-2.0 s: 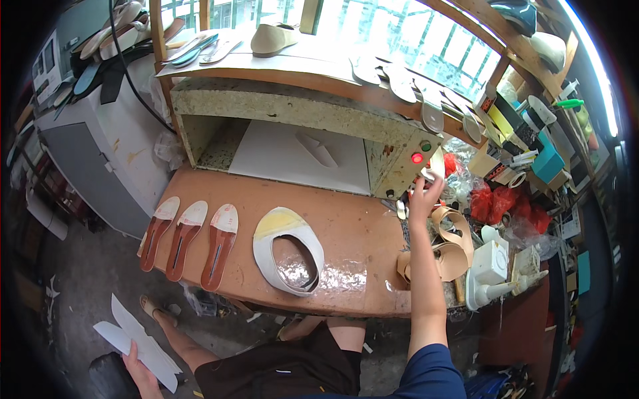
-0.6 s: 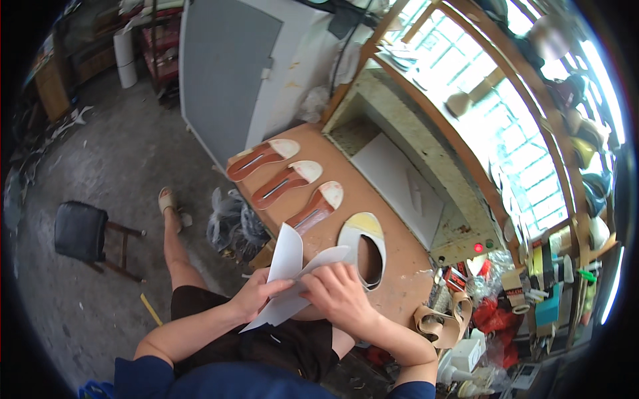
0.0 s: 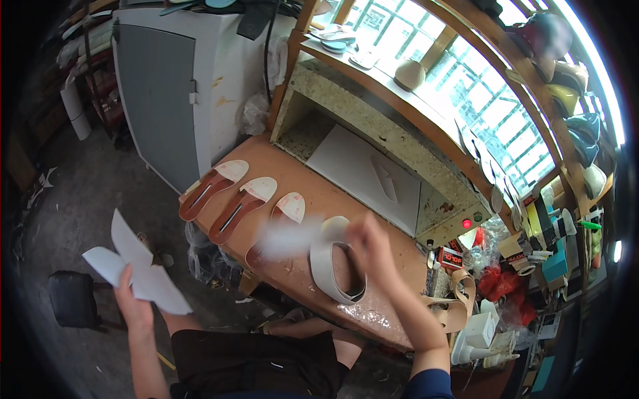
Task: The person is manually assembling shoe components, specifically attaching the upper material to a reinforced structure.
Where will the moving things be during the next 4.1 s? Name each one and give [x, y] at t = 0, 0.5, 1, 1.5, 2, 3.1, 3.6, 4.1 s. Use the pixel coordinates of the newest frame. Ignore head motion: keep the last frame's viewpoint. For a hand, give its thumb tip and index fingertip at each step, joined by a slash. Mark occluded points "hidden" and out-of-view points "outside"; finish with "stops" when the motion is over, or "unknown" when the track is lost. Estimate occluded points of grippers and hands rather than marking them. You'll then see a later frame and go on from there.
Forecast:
bunch of white heel stiffener sheets: [137, 267] [160, 296] [373, 183] [457, 113] [452, 122] stops
white heel stiffener sheet: [298, 237] [354, 164] stops
white shoe upper with yellow toe: [336, 262] [336, 262] [336, 262] [336, 262] [336, 262] [339, 259] [358, 285] [335, 281]
left hand: [126, 265]/[131, 256] [148, 295]/[151, 279] [300, 310]/[288, 232] [198, 343]/[185, 323] [195, 319]/[184, 313] unknown
right hand: [352, 244]/[349, 236] [360, 164]/[368, 160] [365, 241]/[373, 211] [455, 112]/[451, 115] [440, 230]/[449, 221] [348, 308]/[360, 302] [377, 310]/[385, 299] [378, 317]/[377, 315]

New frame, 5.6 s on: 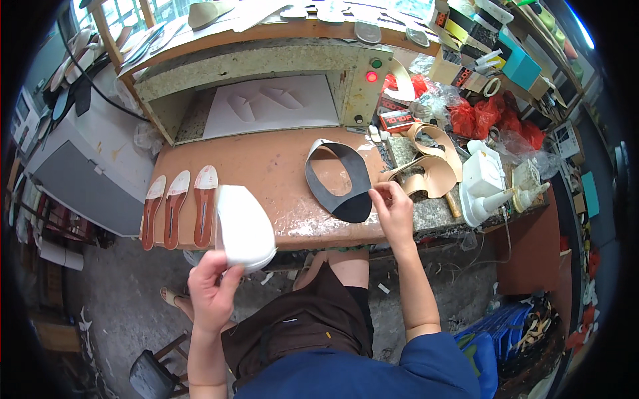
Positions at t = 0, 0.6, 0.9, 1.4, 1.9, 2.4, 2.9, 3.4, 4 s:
white shoe upper with yellow toe: [244, 229] [273, 232] [276, 260] [261, 270] [228, 272] [246, 279] [241, 276] [239, 282] [239, 282]
left hand: [239, 265]/[236, 260] [264, 266]/[262, 273] [290, 308]/[281, 303] [282, 287]/[284, 280] [281, 292]/[274, 285] [278, 306]/[276, 287] [271, 306]/[269, 292] [249, 298]/[262, 294] [251, 301]/[266, 299]
right hand: [371, 195]/[376, 189] [290, 259]/[294, 263] [309, 279]/[306, 276] [290, 271]/[289, 261] [278, 282]/[272, 278] [281, 276]/[278, 268] [276, 297]/[273, 289] [281, 291]/[281, 289] [270, 309]/[267, 301]

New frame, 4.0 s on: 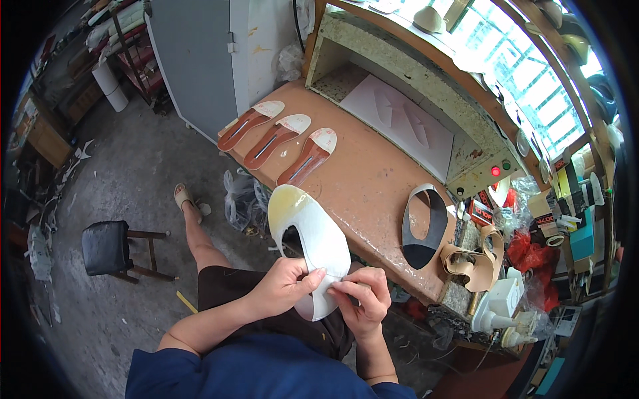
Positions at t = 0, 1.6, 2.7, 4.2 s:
white shoe upper with yellow toe: [310, 247] [311, 252] [324, 279] [338, 276]
left hand: [322, 273]/[330, 279] [324, 279]/[332, 289] [327, 267]/[342, 275] [330, 287]/[315, 297]
right hand: [328, 290]/[339, 283] [330, 294]/[340, 292] [359, 293]/[369, 284] [378, 258]/[363, 248]

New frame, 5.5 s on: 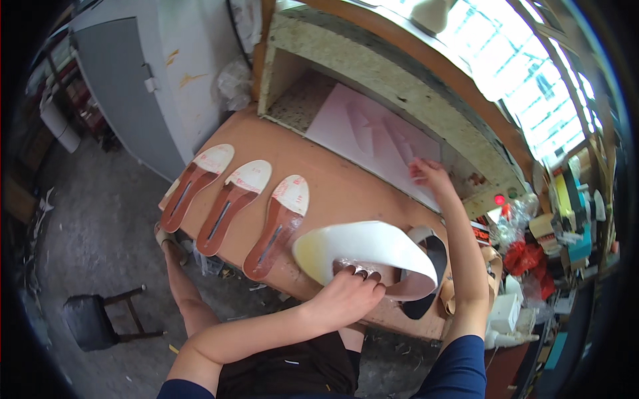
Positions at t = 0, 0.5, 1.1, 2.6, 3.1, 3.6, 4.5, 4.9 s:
white heel stiffener sheet: [401, 143] [401, 140] [417, 134] [395, 132] [386, 132] stops
white shoe upper with yellow toe: [364, 257] [346, 267] stops
brown insole with white toe: [278, 226] [281, 218] [258, 144] [253, 131] stops
left hand: [362, 301]/[367, 293] [286, 262]/[265, 231] [223, 169]/[230, 137] [207, 314]/[179, 303] [207, 311]/[185, 297] [208, 311]/[186, 298] [165, 224]/[162, 224] [179, 222]/[177, 221]
right hand: [415, 165]/[411, 169] [400, 150]/[408, 141] [416, 133]/[414, 129] [400, 128]/[404, 127] [410, 168]/[420, 152] [393, 176]/[398, 159] [346, 370]/[342, 351] [342, 358]/[342, 341]

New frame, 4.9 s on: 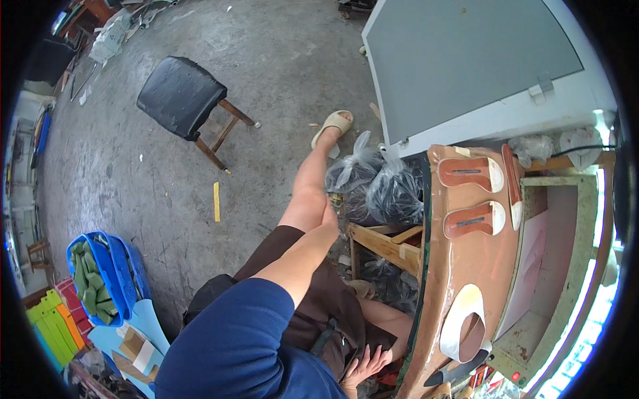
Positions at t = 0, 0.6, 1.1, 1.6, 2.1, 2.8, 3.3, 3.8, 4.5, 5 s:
left hand: [351, 126]/[347, 122] [359, 226]/[356, 214] [366, 216]/[365, 205] [348, 201]/[344, 187] [360, 218]/[357, 207] [359, 208]/[357, 198] [341, 218]/[341, 205] [314, 228]/[309, 193] [308, 227]/[303, 193] [308, 230]/[302, 195]
right hand: [357, 358]/[369, 347] [361, 360]/[373, 350] [362, 360]/[375, 351] [364, 359]/[376, 350] [370, 359]/[381, 351] [365, 360]/[377, 351] [353, 355]/[365, 347] [441, 373]/[445, 352] [537, 268]/[535, 270] [534, 263]/[536, 262]

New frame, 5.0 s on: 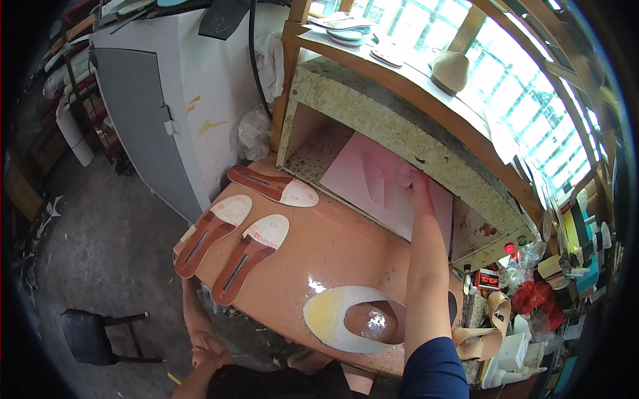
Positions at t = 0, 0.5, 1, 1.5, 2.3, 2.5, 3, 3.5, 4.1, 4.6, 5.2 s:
white heel stiffener sheet: [402, 178] [427, 183] hidden hidden hidden hidden hidden [423, 174] [413, 174] [412, 188] [427, 390]
white shoe upper with yellow toe: [354, 319] [354, 319] [354, 319] [354, 319] [354, 319] [354, 319] [354, 319] [354, 319] [330, 291] [329, 287] [361, 339]
right hand: [405, 168]/[409, 164] [453, 173]/[444, 160] [467, 175]/[457, 154] [459, 165]/[449, 146] [451, 174]/[447, 169] [445, 170]/[441, 166] [454, 168]/[445, 157] [453, 181]/[444, 174] [437, 183]/[432, 174] [435, 198]/[430, 189] [396, 378]/[405, 361]

